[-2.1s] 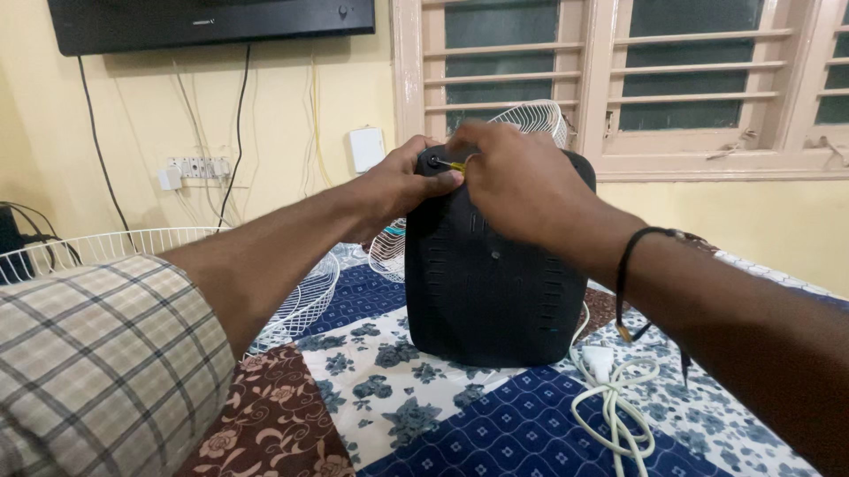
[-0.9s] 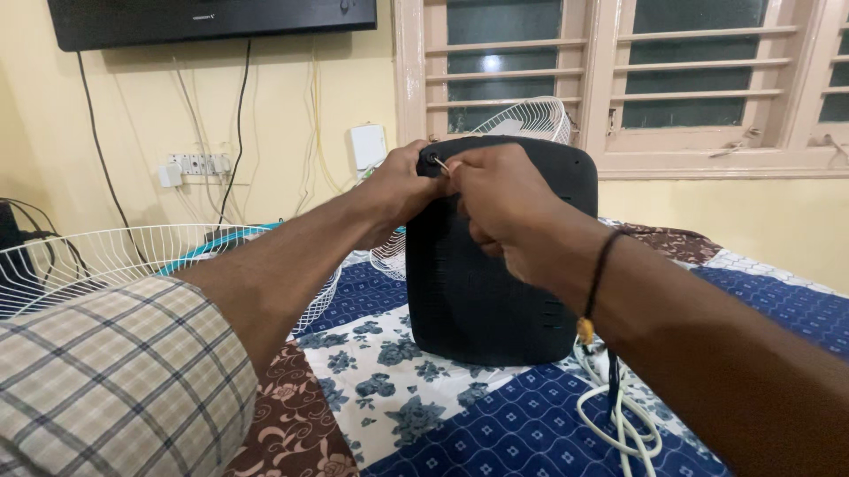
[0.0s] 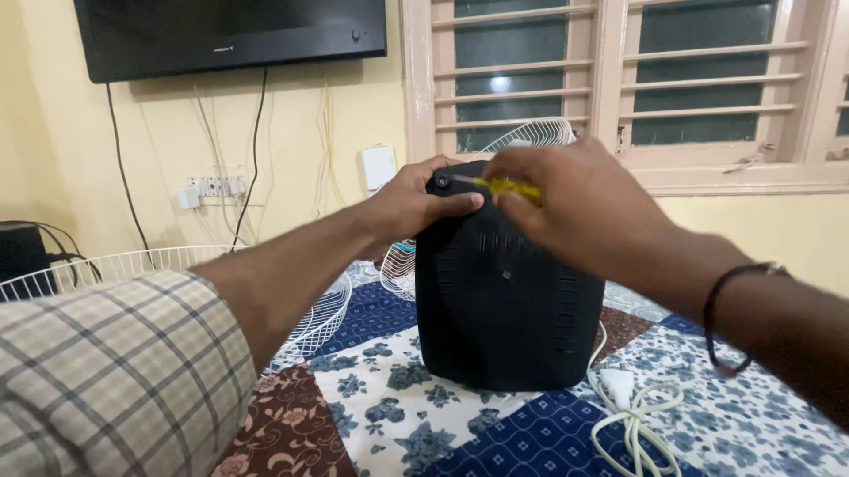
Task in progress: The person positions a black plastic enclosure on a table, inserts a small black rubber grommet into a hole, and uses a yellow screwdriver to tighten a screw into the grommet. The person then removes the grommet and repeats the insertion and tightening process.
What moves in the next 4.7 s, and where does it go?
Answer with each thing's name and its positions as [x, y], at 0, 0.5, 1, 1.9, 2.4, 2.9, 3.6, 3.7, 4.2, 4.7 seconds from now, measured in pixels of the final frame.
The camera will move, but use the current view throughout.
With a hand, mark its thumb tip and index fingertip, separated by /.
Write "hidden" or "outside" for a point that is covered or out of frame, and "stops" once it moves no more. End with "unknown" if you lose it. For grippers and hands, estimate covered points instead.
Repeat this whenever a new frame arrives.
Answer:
yellow screwdriver: [505, 188] [491, 192] [491, 191] [490, 197] [477, 202] [454, 185] [479, 198] [506, 190] [495, 182] [486, 184]
left hand: [487, 204]/[480, 179] [481, 202]/[474, 177] [482, 205]/[473, 178] [481, 209]/[471, 179] [479, 210]/[472, 181] [470, 206]/[468, 180] [481, 202]/[474, 181] [478, 201]/[474, 181] [469, 180]/[466, 180] [469, 183]/[468, 177]
right hand: [497, 196]/[489, 176] [478, 196]/[471, 181] [485, 195]/[477, 182] [485, 201]/[472, 188] [483, 207]/[470, 197] [466, 196]/[471, 202] [492, 189]/[473, 191] [523, 182]/[501, 189] [494, 194]/[483, 173] [487, 191]/[474, 175]

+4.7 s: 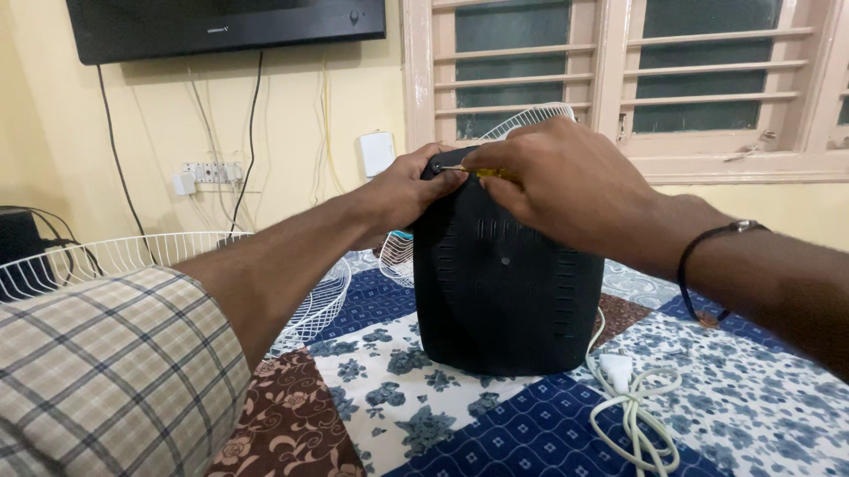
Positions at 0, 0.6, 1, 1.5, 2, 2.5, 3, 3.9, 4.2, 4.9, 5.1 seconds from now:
yellow screwdriver: [486, 172] [466, 155] [459, 168] [470, 192] [511, 140] [495, 172] [485, 172] [470, 165] [473, 173] [458, 167] [455, 172]
left hand: [468, 171]/[468, 166] [467, 168]/[463, 165] [467, 172]/[467, 171] [470, 169]/[470, 167] [470, 167]/[469, 164] [465, 171]/[449, 130] [461, 176]/[424, 118] [464, 169]/[451, 163] [463, 175]/[453, 171] [461, 175]/[444, 166] [458, 176]/[442, 157]
right hand: [487, 179]/[474, 163] [480, 155]/[470, 151] [475, 163]/[470, 169] [474, 175]/[458, 197] [494, 153]/[497, 129] [497, 182]/[482, 164] [488, 181]/[477, 169] [487, 159]/[471, 163] [491, 180]/[480, 169] [470, 170]/[471, 172] [465, 176]/[468, 202]

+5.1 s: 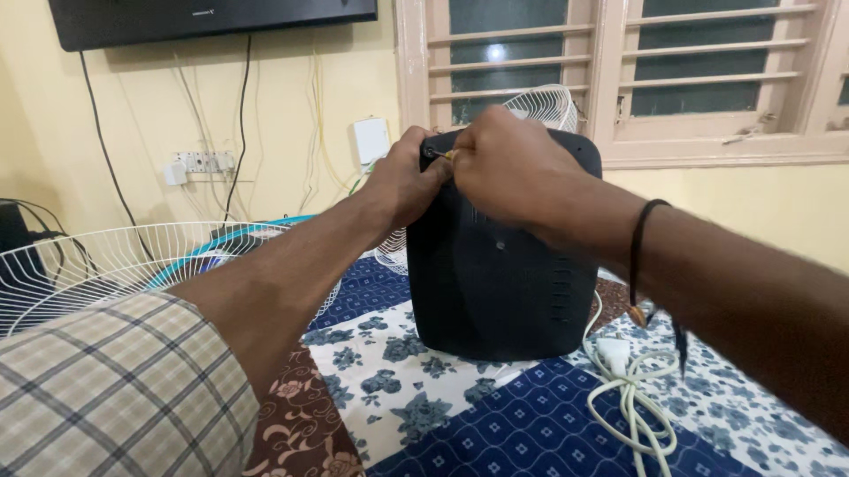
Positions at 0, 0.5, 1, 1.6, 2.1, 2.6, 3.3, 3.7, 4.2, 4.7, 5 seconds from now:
yellow screwdriver: [450, 155] [471, 181] [497, 154] [472, 160] [452, 142] [464, 140] [521, 173] [492, 150] [476, 156] [451, 143] [442, 145]
left hand: [454, 160]/[437, 142] [464, 153]/[441, 146] [456, 148]/[441, 152] [451, 157]/[440, 159] [454, 156]/[439, 156] [456, 151]/[434, 147] [455, 150]/[439, 150] [449, 151]/[440, 161] [448, 154]/[438, 157] [475, 192]/[440, 152] [477, 193]/[442, 158]
right hand: [460, 160]/[463, 187] [481, 166]/[453, 182] [500, 159]/[492, 153] [484, 165]/[474, 149] [470, 137]/[472, 132] [478, 123]/[485, 150] [544, 157]/[507, 183] [495, 160]/[504, 140] [482, 173]/[491, 153] [468, 134]/[473, 134] [458, 134]/[474, 142]

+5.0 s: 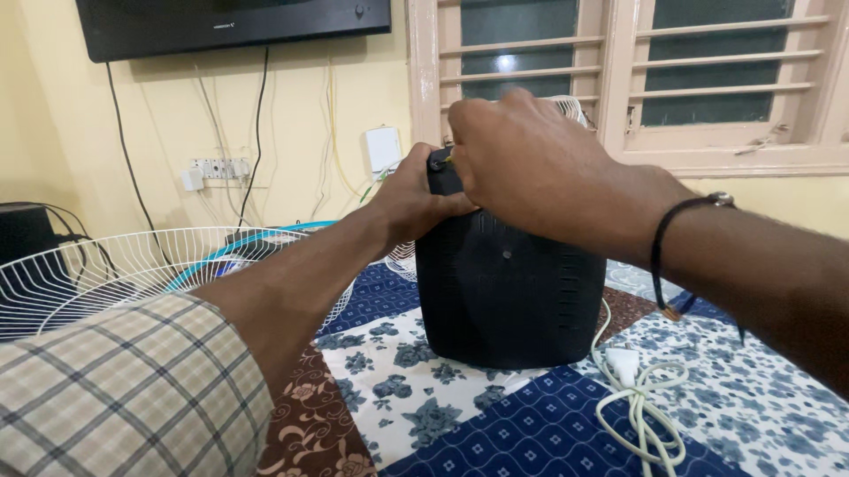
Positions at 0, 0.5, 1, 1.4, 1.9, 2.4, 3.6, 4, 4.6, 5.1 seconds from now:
yellow screwdriver: [451, 158] [456, 172] [491, 183] [525, 149] [494, 163] [468, 160] [493, 177] [497, 156] [482, 162] [468, 156]
left hand: [483, 204]/[449, 169] [476, 204]/[445, 165] [489, 203]/[448, 166] [459, 163]/[451, 167] stops
right hand: [467, 147]/[482, 155] [468, 159]/[488, 174] [519, 173]/[516, 186] [525, 150]/[528, 147] [488, 169]/[489, 158] [475, 155]/[486, 160] [506, 154]/[485, 194] [500, 171]/[495, 150] [489, 175]/[485, 153] [474, 165]/[465, 144]

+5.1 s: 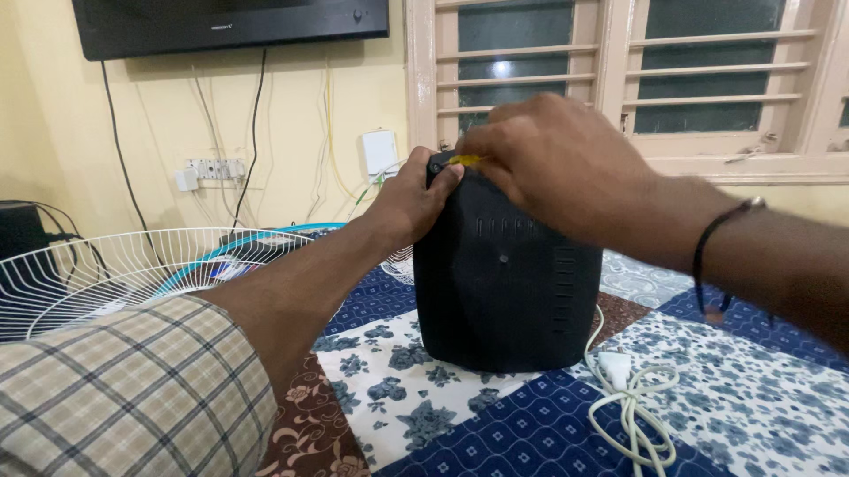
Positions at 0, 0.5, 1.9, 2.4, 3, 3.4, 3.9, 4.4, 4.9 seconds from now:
yellow screwdriver: [468, 160] [468, 132] [489, 187] [504, 167] [470, 165] [464, 167] [468, 183] [497, 199] [578, 200]
right hand: [475, 169]/[466, 148] [477, 129]/[469, 117] [495, 176]/[490, 207] [509, 179]/[504, 162] [484, 165]/[499, 181] [484, 159]/[506, 193] [475, 175]/[490, 216] [505, 181]/[477, 220] [579, 183]/[557, 231]

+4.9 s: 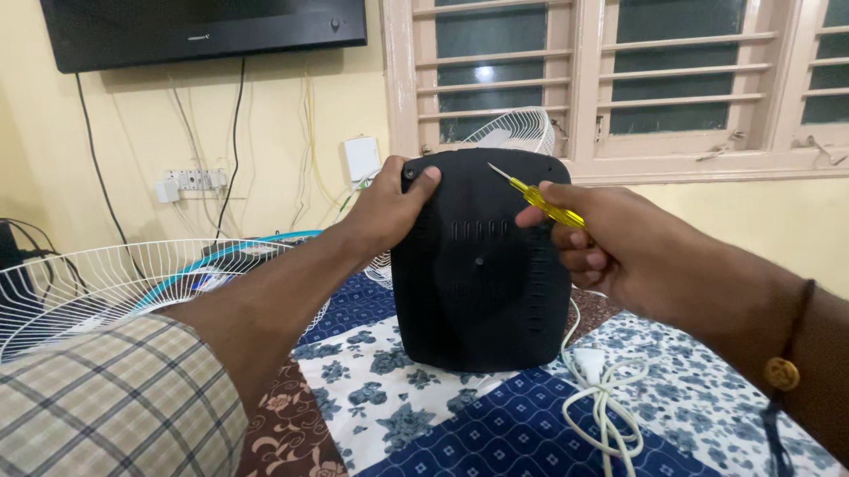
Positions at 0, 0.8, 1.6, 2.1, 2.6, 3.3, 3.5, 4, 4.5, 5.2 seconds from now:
yellow screwdriver: [540, 200] [601, 224] [702, 305] [699, 330] [681, 336] [681, 352] stops
white wire fan grille: [139, 314] [139, 314] [139, 314] [139, 314] [139, 314] [139, 314] [139, 314] [139, 314] [153, 316] [239, 285]
left hand: [435, 170]/[419, 176] [396, 320]/[383, 299] [650, 319]/[642, 294] [608, 303]/[630, 294] [517, 291]/[511, 282] [355, 303]/[340, 288] [336, 301]/[322, 289] [394, 340]/[386, 303] [274, 345]/[259, 338] [286, 336]/[281, 331]
right hand: [547, 183]/[528, 230] [616, 239]/[609, 259] [698, 317]/[709, 319] [695, 318]/[695, 322] [667, 328]/[677, 338] [588, 281]/[619, 266] [527, 268]/[587, 233] [512, 278]/[542, 275] [499, 281]/[530, 278] [368, 380]/[363, 353]

